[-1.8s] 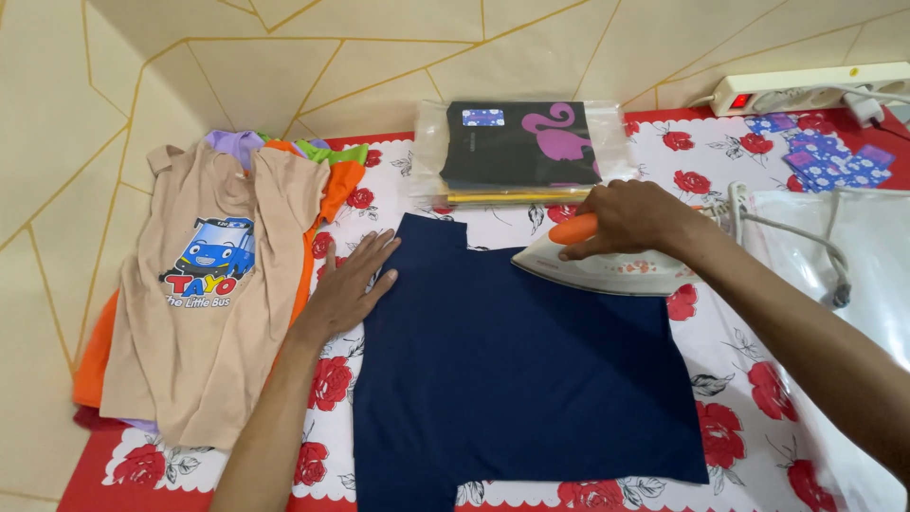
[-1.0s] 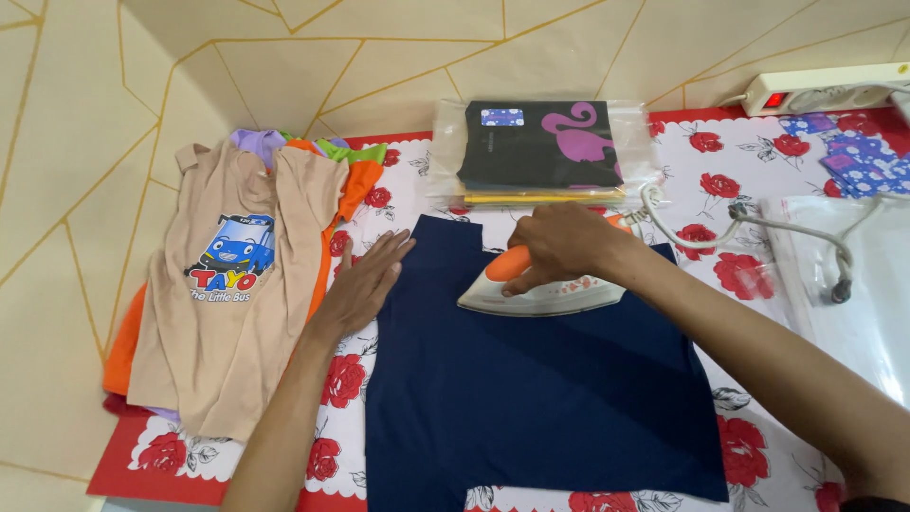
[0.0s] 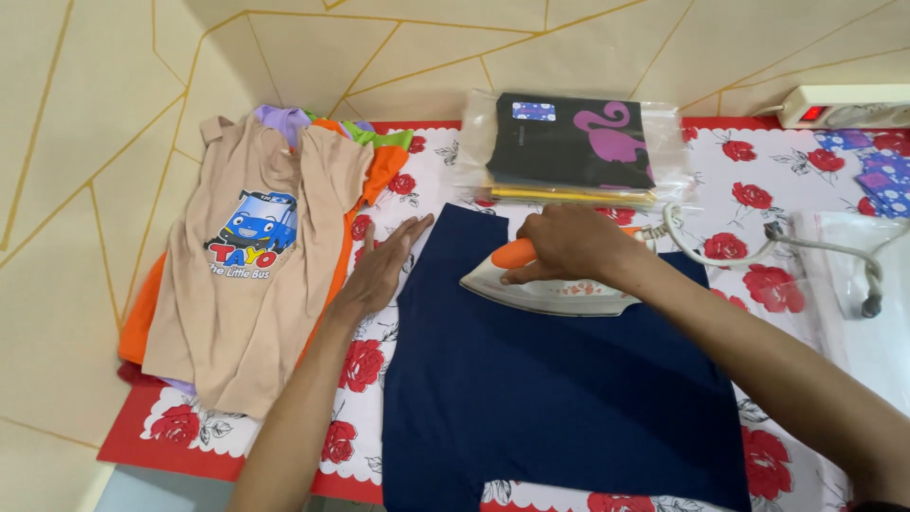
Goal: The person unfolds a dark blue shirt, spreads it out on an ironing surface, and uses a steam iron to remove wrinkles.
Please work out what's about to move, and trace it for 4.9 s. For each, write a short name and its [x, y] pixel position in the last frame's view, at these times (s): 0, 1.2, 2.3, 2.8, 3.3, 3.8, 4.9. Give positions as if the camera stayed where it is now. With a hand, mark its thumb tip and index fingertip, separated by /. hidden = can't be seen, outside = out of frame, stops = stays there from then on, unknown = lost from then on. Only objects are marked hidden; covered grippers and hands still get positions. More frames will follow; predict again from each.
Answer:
white steam iron with orange handle: [552, 280] [498, 282] [556, 252] [539, 245] [524, 236] [516, 232] [535, 236]
left hand: [404, 236]/[434, 218] [399, 235]/[422, 205] [435, 269]/[415, 203] [437, 271]/[412, 205] [435, 272]/[411, 204] [412, 256]/[410, 202] [415, 256]/[417, 205]
right hand: [505, 280]/[530, 252] [448, 280]/[476, 254] [500, 237]/[537, 216] [483, 235]/[519, 206] [463, 226]/[504, 198] [457, 216]/[496, 188] [477, 217]/[518, 198]

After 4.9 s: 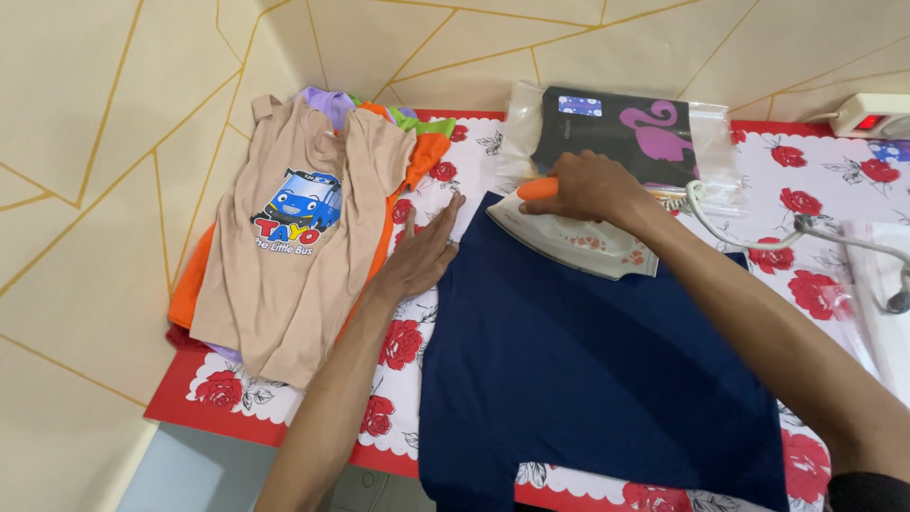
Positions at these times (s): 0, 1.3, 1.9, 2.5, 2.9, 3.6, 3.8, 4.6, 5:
white steam iron with orange handle: [576, 230] [551, 277] [547, 284] [557, 311] [578, 293] [642, 315] [669, 293] [714, 292] [732, 289]
right hand: [520, 208]/[560, 192] [497, 266]/[529, 241] [495, 278]/[528, 250] [505, 305]/[534, 275] [524, 286]/[560, 256] [601, 331]/[617, 302] [629, 301]/[650, 274] [670, 295]/[694, 275] [683, 287]/[707, 271]

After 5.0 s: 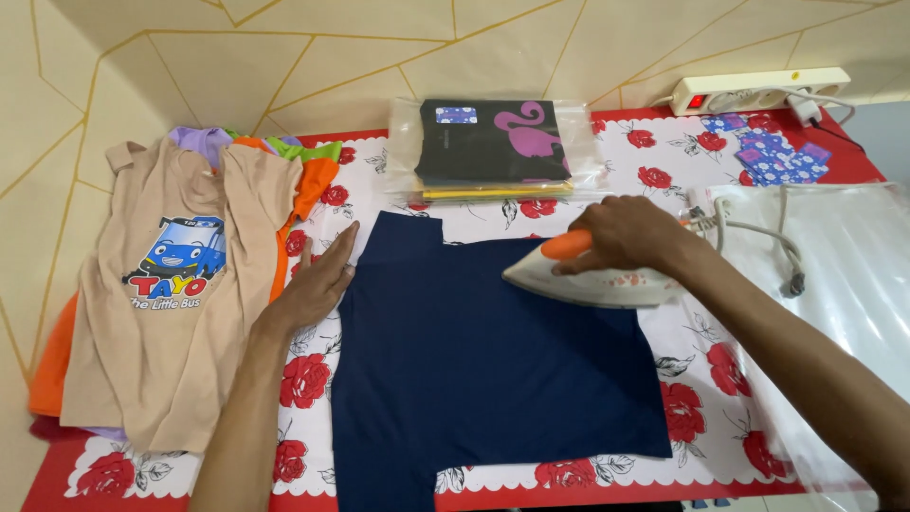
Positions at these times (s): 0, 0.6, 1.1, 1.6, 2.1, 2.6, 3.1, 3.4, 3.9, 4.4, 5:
white steam iron with orange handle: [599, 267] [601, 276] [585, 283] [547, 275] [588, 276] [597, 300] [600, 291] [608, 313] [611, 331] [601, 315] [581, 286]
left hand: [355, 267]/[360, 224] [356, 268]/[361, 224] [355, 267]/[378, 235] stops
right hand: [557, 273]/[579, 254] [563, 289]/[580, 265] [545, 297]/[565, 271] [507, 292]/[526, 263] [552, 287]/[571, 260] [555, 314]/[577, 288] [557, 297]/[581, 272] [564, 324]/[587, 297] [572, 350]/[590, 317] [561, 328]/[584, 296] [535, 280]/[565, 257]

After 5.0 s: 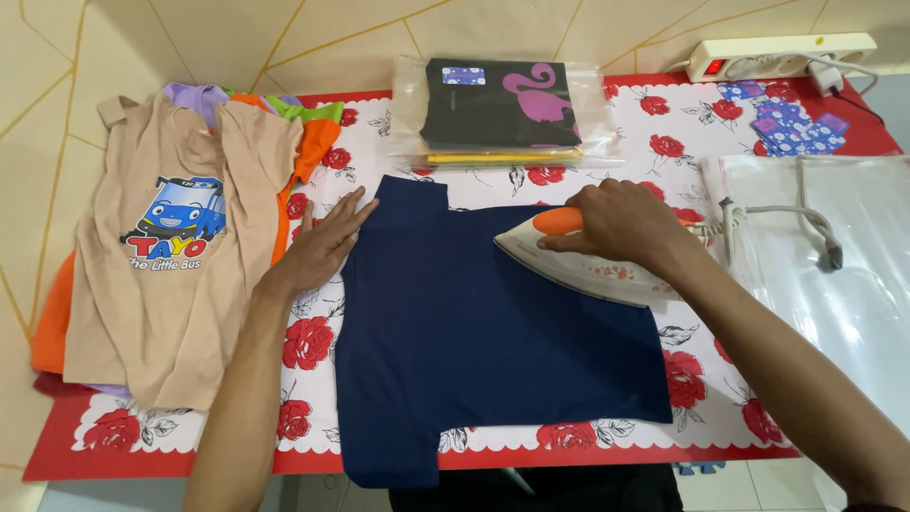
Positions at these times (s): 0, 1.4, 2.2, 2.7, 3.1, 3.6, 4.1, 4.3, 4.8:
white steam iron with orange handle: [589, 255] [572, 228] [536, 313] [606, 375] [592, 319] [626, 363] [628, 384] [633, 356] [631, 368]
right hand: [542, 247]/[573, 225] [524, 229]/[551, 202] [495, 334]/[516, 292] [572, 414]/[572, 361] [554, 334]/[576, 302] [594, 389]/[605, 349] [593, 414]/[600, 368] [587, 373]/[613, 335] [592, 385]/[613, 346]

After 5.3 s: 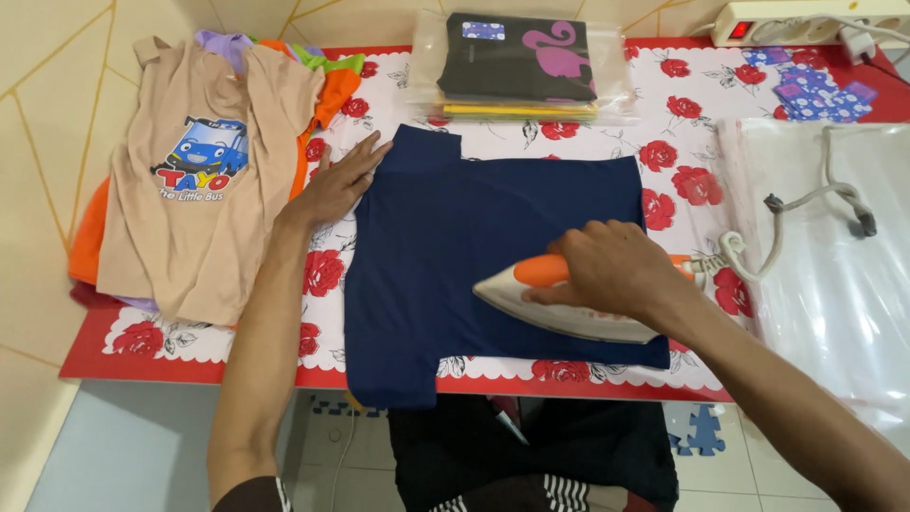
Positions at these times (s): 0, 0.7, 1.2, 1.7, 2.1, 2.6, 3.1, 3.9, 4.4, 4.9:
white steam iron with orange handle: [572, 296] [526, 256] [495, 270] [470, 289] [449, 284] [433, 279] [426, 273] [430, 292] [507, 288] [529, 296]
right hand: [528, 302]/[560, 268] [471, 258]/[510, 225] [443, 273]/[480, 234] [426, 301]/[453, 259] [406, 305]/[429, 265] [388, 299]/[412, 255] [371, 286]/[405, 242] [384, 309]/[408, 262] [483, 330]/[489, 294] [510, 334]/[509, 300]

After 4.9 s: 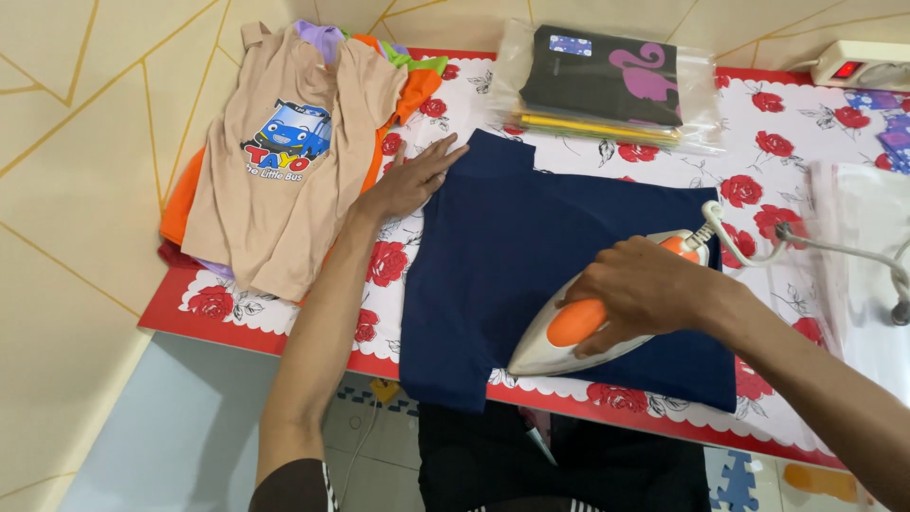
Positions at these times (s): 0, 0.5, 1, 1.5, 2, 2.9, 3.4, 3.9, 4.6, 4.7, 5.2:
white steam iron with orange handle: [599, 314] [610, 311] [627, 225] [593, 222] [622, 195] [518, 264] [548, 308] [703, 209] [866, 38] [861, 39] [845, 54]
right hand: [575, 350]/[576, 316] [584, 350]/[592, 312] [580, 212]/[617, 197] [543, 214]/[584, 198] [577, 188]/[612, 169] [469, 272]/[503, 234] [509, 334]/[528, 295] [692, 202]/[704, 191] outside outside/[906, 17] outside/[887, 29]

